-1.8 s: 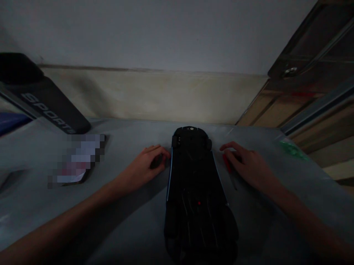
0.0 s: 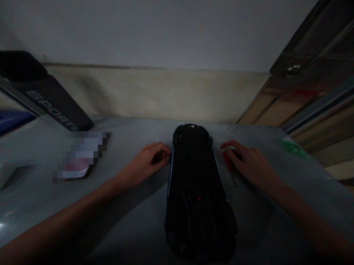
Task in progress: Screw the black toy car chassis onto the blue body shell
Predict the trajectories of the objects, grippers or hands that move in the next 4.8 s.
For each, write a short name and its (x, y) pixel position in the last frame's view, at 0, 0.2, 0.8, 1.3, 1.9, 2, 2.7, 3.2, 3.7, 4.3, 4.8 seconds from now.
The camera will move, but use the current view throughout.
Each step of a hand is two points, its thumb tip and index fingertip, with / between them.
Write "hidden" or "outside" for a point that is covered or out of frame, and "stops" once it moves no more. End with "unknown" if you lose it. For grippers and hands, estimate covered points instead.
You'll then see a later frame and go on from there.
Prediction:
red-handled screwdriver: (230, 167) (230, 167) (230, 167) (230, 167) (230, 167) (233, 156) (247, 146) (233, 155) (215, 147) (212, 140) (238, 150)
left hand: (169, 158)/(168, 160) (169, 157)/(168, 160) (169, 158)/(168, 161) (169, 158)/(168, 160) (167, 157)/(167, 160) (167, 157)/(166, 161) (170, 152)/(167, 138) (179, 164)/(174, 134) (179, 163)/(173, 135) (178, 167)/(172, 137) (176, 170)/(172, 136)
right hand: (226, 149)/(219, 150) (226, 149)/(219, 150) (226, 149)/(219, 150) (226, 149)/(219, 150) (223, 160)/(218, 157) (225, 158)/(221, 156) (229, 142)/(235, 151) (224, 146)/(225, 153) (209, 146)/(210, 152) (207, 145)/(211, 152) (226, 147)/(231, 156)

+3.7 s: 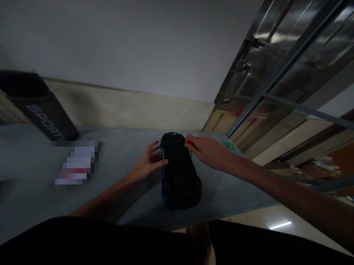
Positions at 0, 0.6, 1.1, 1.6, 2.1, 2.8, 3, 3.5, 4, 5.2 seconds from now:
red-handled screwdriver: (189, 145) (187, 141) (200, 145) (197, 140) (192, 136) (192, 134) (191, 134) (191, 130) (192, 133) (192, 134)
left hand: (167, 160)/(160, 141) (167, 162)/(159, 143) (166, 163)/(159, 142) (167, 163)/(159, 139) (164, 157)/(160, 141) (158, 162)/(155, 142) (156, 162)/(152, 144) (160, 162)/(153, 140) (164, 160)/(159, 139) (164, 160)/(164, 146)
right hand: (186, 146)/(186, 149) (184, 145)/(187, 149) (194, 145)/(197, 150) (191, 141)/(195, 146) (187, 137)/(189, 140) (186, 137)/(188, 141) (188, 138)/(190, 141) (187, 133)/(190, 137) (189, 134)/(192, 139) (190, 135)/(193, 140)

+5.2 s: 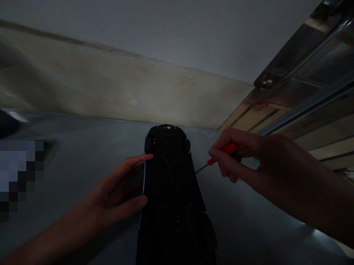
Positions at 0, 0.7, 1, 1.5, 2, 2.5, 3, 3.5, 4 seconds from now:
red-handled screwdriver: (218, 156) (215, 160) (214, 157) (215, 158) (215, 163) (216, 156) (216, 161) stops
right hand: (209, 152)/(216, 166) (205, 157)/(209, 169) (204, 151)/(212, 165) (204, 152)/(209, 167) (207, 158)/(198, 165) (203, 152)/(201, 162) (204, 163)/(193, 160) (206, 162)/(192, 157) (207, 161)/(195, 159)

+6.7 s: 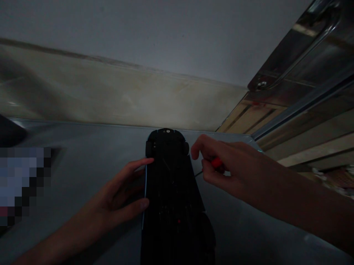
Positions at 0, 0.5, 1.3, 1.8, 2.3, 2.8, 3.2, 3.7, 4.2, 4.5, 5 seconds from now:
red-handled screwdriver: (213, 163) (214, 163) (215, 163) (215, 164) (211, 164) (214, 161) (209, 161) (167, 165) (158, 164) (159, 165) (154, 167)
right hand: (204, 165)/(191, 161) (201, 160)/(193, 161) (203, 164)/(190, 158) (200, 159)/(192, 162) (205, 168)/(190, 160) (207, 162)/(196, 159) (213, 163)/(208, 171) (159, 164)/(162, 173) (149, 168)/(146, 179) (151, 168)/(147, 182) (140, 172)/(149, 178)

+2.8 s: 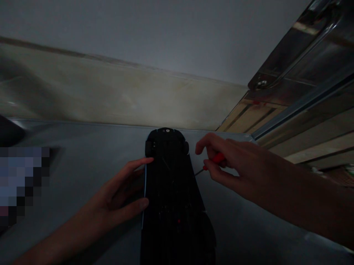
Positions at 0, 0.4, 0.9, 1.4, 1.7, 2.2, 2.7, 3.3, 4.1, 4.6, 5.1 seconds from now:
red-handled screwdriver: (214, 160) (209, 160) (167, 164) (158, 163) (159, 164) (153, 166) (149, 171) (149, 177) (143, 175) (150, 168) (150, 174)
right hand: (207, 161)/(196, 159) (214, 162)/(209, 170) (159, 163)/(162, 172) (149, 167)/(145, 179) (151, 168)/(147, 181) (140, 171)/(149, 178) (147, 176)/(134, 183) (133, 178)/(139, 177) (134, 179)/(132, 185) (141, 171)/(140, 174) (144, 172)/(135, 174)

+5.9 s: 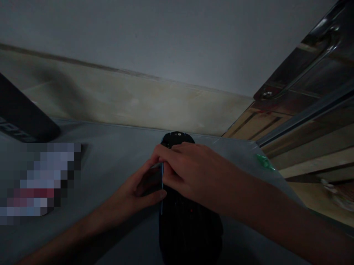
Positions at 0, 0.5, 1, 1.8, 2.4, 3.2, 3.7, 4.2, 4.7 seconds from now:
red-handled screwdriver: (168, 167) (168, 168) (168, 168) (167, 160) (168, 167) (166, 161) (166, 160) (167, 163) (170, 167)
right hand: (164, 166)/(158, 168) (162, 170)/(156, 170) (163, 168)/(155, 168) (165, 163)/(162, 165) (163, 166)/(153, 162) (164, 164)/(159, 165) (165, 164)/(159, 166) (165, 165)/(158, 164) (165, 170)/(156, 168)

